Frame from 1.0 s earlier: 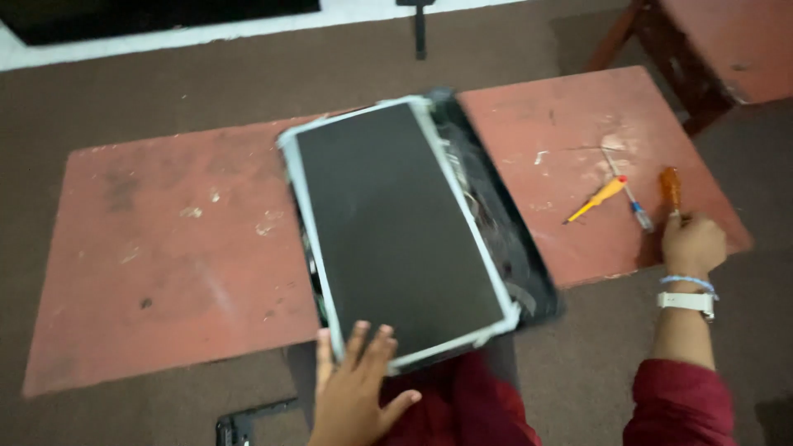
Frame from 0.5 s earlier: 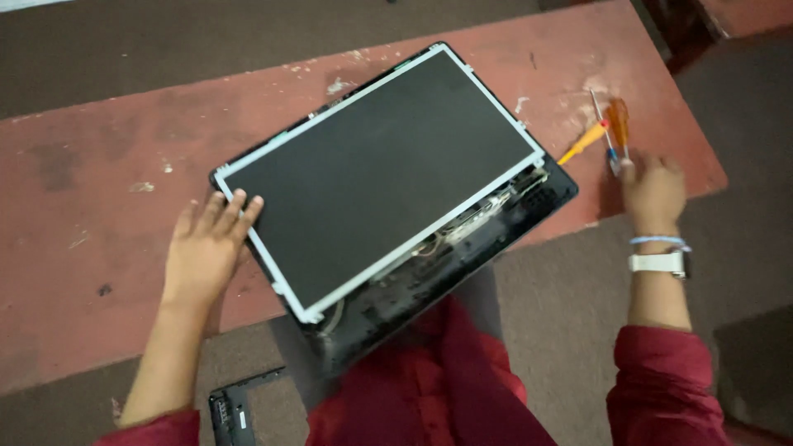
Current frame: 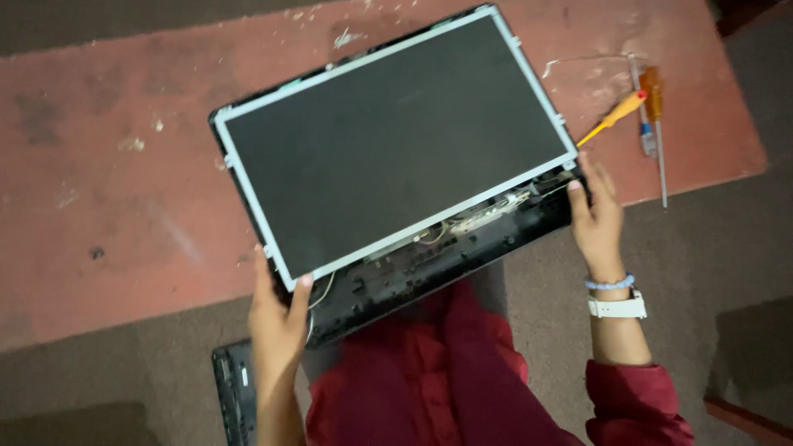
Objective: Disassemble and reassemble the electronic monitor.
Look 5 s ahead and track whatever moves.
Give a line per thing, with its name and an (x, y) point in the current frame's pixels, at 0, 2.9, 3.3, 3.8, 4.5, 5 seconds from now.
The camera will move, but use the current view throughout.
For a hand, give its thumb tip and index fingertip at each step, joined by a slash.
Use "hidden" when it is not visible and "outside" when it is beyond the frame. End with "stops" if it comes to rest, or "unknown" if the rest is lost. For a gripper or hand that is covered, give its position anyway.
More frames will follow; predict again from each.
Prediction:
black Axioo monitor: (399, 171) (383, 213) (383, 213) (383, 213) (384, 208) (381, 187)
black front bezel frame: (238, 396) (156, 291) (403, 218) (378, 220) (386, 212) (385, 189)
left hand: (311, 274)/(259, 244) outside (207, 160)/(139, 104) (239, 268)/(212, 258) (224, 258)/(218, 238) (228, 269)/(249, 290)
right hand: (574, 183)/(583, 151) (453, 286)/(435, 275) (584, 244)/(566, 265) (567, 227)/(554, 226) (557, 228)/(560, 230) (560, 211)/(550, 224)

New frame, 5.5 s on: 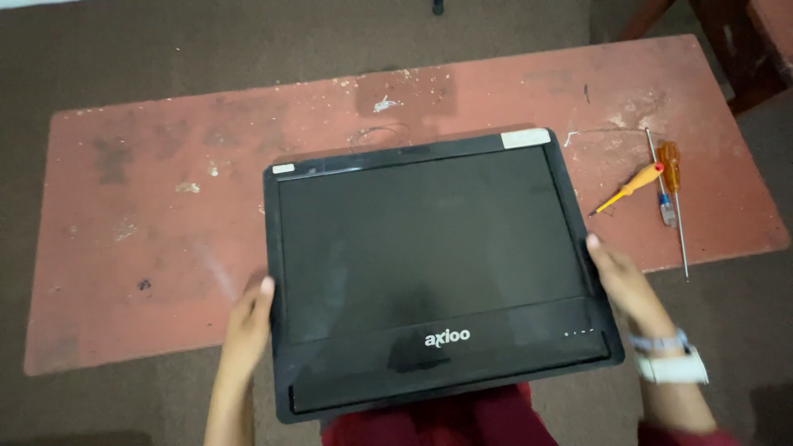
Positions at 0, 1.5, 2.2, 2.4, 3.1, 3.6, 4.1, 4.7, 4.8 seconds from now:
black Axioo monitor: (436, 266) (413, 239) (400, 266) (400, 288) outside (410, 189) (384, 169) (384, 206) (389, 209)
black front bezel frame: (436, 270) (418, 257) (411, 251) (410, 263) (433, 328) hidden hidden hidden hidden
left hand: (269, 281)/(283, 290) (396, 142)/(362, 168) (362, 368)/(353, 347) (359, 381)/(348, 358) outside/(149, 433) (50, 33)/(69, 47) (222, 245)/(249, 261) (250, 262)/(251, 264) (249, 263)/(250, 266)
right hand: (590, 239)/(570, 249) (420, 136)/(446, 160) (504, 316)/(498, 287) (515, 335)/(521, 308) (688, 305)/(702, 259) (698, 99)/(684, 62) (578, 175)/(559, 196) (545, 187)/(540, 202) (543, 189)/(541, 201)

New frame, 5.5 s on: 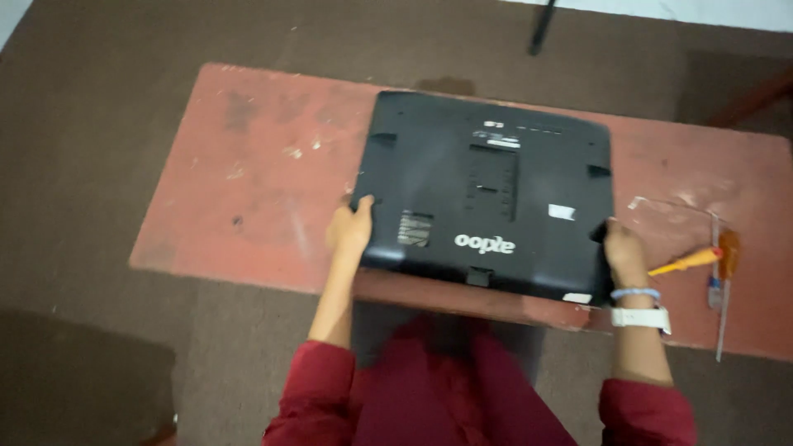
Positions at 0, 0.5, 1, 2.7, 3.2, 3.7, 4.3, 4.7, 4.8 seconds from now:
black Axioo monitor: (486, 196) (481, 211) (482, 210) (496, 214) stops
long screwdriver with translucent amber handle: (726, 285) (726, 285) (726, 285) hidden (625, 255) (615, 259) (611, 268) (650, 344) (639, 341)
left hand: (369, 197)/(353, 204) (404, 247)/(369, 217) (399, 247)/(371, 226) (313, 235)/(298, 219) (270, 204)/(264, 195) (266, 210)/(265, 203) (395, 230)/(405, 239) (481, 226)/(504, 229) (483, 228)/(505, 228)
right hand: (610, 218)/(607, 235) (600, 237)/(601, 231) (581, 273)/(591, 246) unknown

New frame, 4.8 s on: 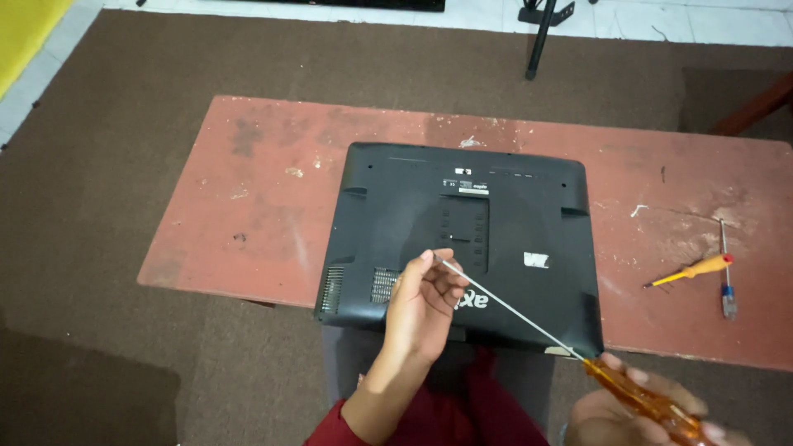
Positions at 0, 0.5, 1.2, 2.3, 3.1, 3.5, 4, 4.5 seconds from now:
long screwdriver with translucent amber handle: (582, 359) (558, 343) (531, 335) (714, 327) (648, 202) (664, 202) (674, 205) (689, 214)
left hand: (428, 254)/(449, 254) (427, 252)/(447, 252) (419, 251)/(438, 253) (584, 274)/(601, 268) (612, 246)/(615, 232) (618, 244)/(616, 243) (620, 248)/(608, 253) (623, 255)/(614, 249)
right hand: outside/(705, 421) (627, 407)/(674, 417) (604, 399)/(645, 405) (643, 368)/(715, 418) (615, 268)/(630, 244) (620, 267)/(633, 245) (628, 269)/(636, 249) (632, 238)/(638, 238)

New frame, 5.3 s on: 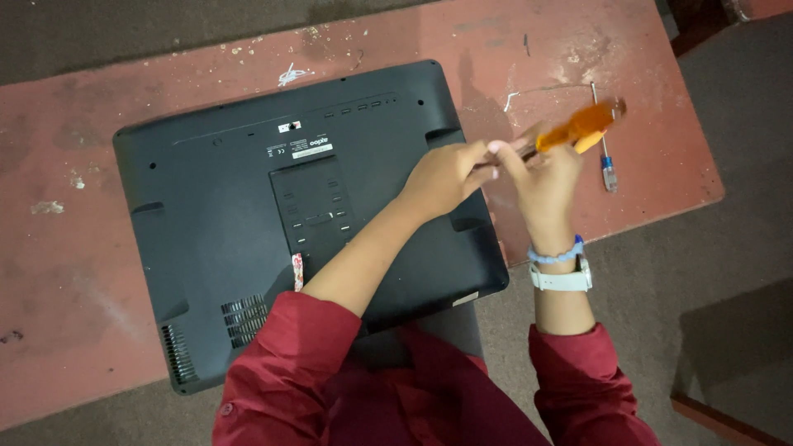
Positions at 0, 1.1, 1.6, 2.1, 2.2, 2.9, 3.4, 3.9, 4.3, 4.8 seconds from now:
long screwdriver with translucent amber handle: (548, 141) (509, 111) (346, 51) (252, 93) (243, 91) (196, 138) (201, 135) (196, 141) (190, 148) (106, 171)
left hand: (498, 167)/(481, 177) (465, 166)/(468, 143) (31, 301)/(22, 292) (48, 295)/(42, 302) (48, 288)/(55, 289) (163, 237)/(183, 239) (163, 237)/(183, 240) (170, 236)/(186, 239) (174, 232)/(183, 227) (180, 220)/(175, 212)
right hand: (493, 144)/(511, 148) (482, 131)/(482, 119) (387, 80)/(342, 55) (222, 105)/(233, 103) (221, 110)/(228, 107) (172, 174)/(180, 168) (178, 170)/(182, 165) (175, 181)/(181, 175) (165, 190)/(169, 183) (123, 203)/(129, 192)

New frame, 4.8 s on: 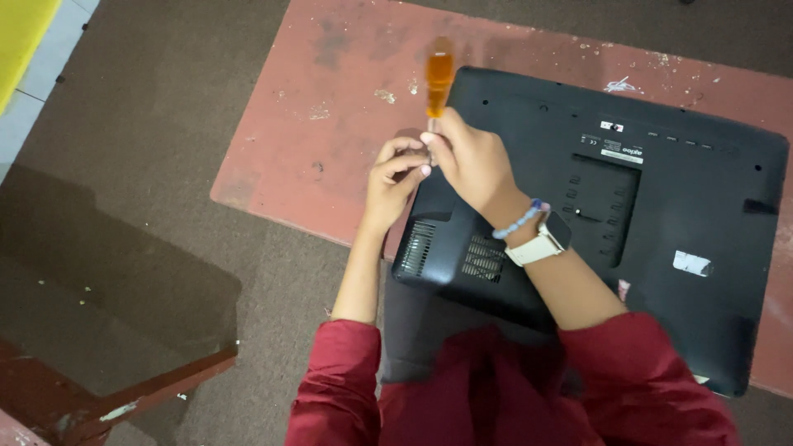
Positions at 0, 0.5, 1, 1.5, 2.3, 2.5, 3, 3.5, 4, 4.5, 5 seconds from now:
long screwdriver with translucent amber handle: (435, 109) (428, 113) (429, 114) (431, 123) (407, 127) (420, 123) (432, 130) (494, 117) (504, 127) (685, 312) (748, 424)
left hand: (430, 168)/(432, 160) (428, 169)/(430, 163) (428, 169)/(432, 166) (435, 172)/(434, 165) (426, 172)/(433, 170) (429, 173)/(433, 171) (433, 176)/(434, 169) (312, 195)/(296, 184) (311, 186)/(305, 189) (404, 249)/(419, 271) (461, 303)/(469, 320)
right hand: (428, 137)/(436, 131) (422, 138)/(432, 138) (416, 140)/(417, 137) (414, 144)/(413, 139) (406, 147)/(416, 154) (413, 146)/(412, 130) (405, 154)/(414, 150) (449, 121)/(451, 144) (470, 122)/(465, 141) (638, 300)/(605, 282) (680, 411)/(642, 358)

